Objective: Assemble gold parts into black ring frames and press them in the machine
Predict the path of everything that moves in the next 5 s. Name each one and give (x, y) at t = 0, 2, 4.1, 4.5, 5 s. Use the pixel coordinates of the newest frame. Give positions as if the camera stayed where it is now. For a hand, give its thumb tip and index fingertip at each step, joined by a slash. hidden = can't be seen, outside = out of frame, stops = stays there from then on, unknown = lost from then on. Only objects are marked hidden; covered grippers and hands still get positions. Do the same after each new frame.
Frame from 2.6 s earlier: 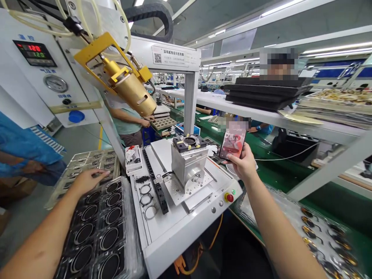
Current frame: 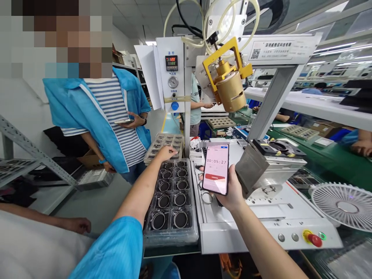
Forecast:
smartphone: (216, 169) (294, 163) (298, 167) stops
small white fan: (346, 206) (346, 206) (351, 197) (359, 201) (348, 207)
left hand: (178, 152)/(175, 153) (179, 152)/(174, 153) (174, 168)/(171, 164) stops
right hand: (231, 163)/(207, 162) (289, 160)/(294, 161) (358, 203)/(358, 187) (366, 205)/(362, 191) unknown

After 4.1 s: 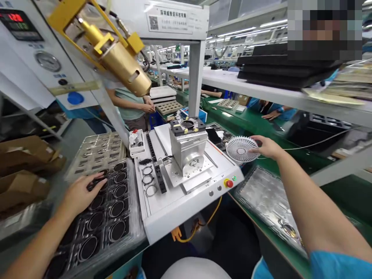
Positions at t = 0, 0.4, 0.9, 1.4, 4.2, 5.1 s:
small white fan: (242, 149) (245, 151) (243, 157) stops
black ring frame: (188, 124) (188, 124) (188, 124) (188, 124) (216, 248) (199, 243)
black ring frame: (95, 184) (93, 184) (93, 186) (104, 172) (172, 114) (172, 114)
left hand: (104, 180)/(103, 176) (102, 180)/(102, 177) (100, 182)/(102, 180) (108, 180)/(100, 188) outside/(211, 235) (203, 256)/(201, 236)

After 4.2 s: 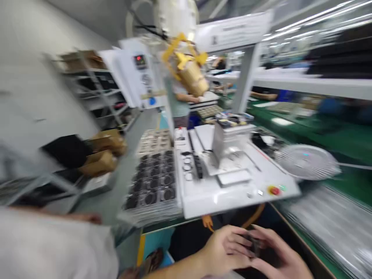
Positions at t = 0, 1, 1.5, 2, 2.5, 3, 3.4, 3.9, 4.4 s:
black ring frame: (251, 243) (230, 235) (237, 240) (243, 232) (221, 234) (217, 231) (231, 242) (225, 238) (215, 212)
round black and gold part with flex cable: hidden outside outside (293, 232) (225, 219) (219, 201) (235, 201) (233, 209) (230, 212)
left hand: (255, 274)/(246, 230) (235, 244)/(234, 230) (243, 255)/(238, 234) (244, 248)/(243, 223) (219, 236)/(227, 212) (222, 241)/(217, 204) (239, 259)/(235, 212) (233, 259)/(234, 222) (214, 220)/(212, 200)

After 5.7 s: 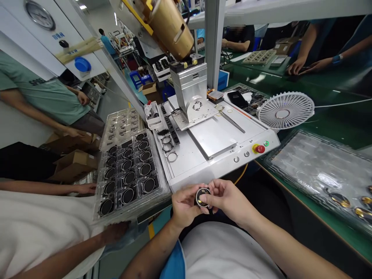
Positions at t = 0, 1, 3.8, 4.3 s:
black ring frame: (187, 62) (187, 62) (187, 62) (209, 69)
black ring frame: hidden hidden (137, 139) (142, 100)
left hand: (209, 214)/(198, 187) (209, 201)/(195, 176) (138, 142)/(138, 145) (151, 106)/(148, 108)
right hand: (198, 199)/(209, 197) (230, 142)/(238, 149) (243, 88)/(243, 86) (206, 59)/(203, 52)

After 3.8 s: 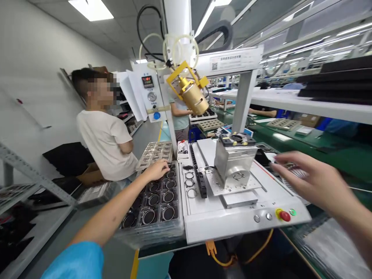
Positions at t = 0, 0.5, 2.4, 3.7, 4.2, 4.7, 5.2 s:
black ring frame: (238, 139) (239, 135) outside outside outside (241, 271) outside
black ring frame: (169, 167) (192, 146) (230, 131) stops
round black and gold part with flex cable: hidden hidden hidden (276, 269) (262, 260) (248, 241) (251, 237)
left hand: (171, 169)/(169, 171) (198, 152)/(194, 152) outside/(270, 277) outside/(271, 267) outside/(254, 253) outside/(240, 239) outside/(258, 254)
right hand: (265, 157)/(266, 155) (238, 132)/(237, 127) unknown

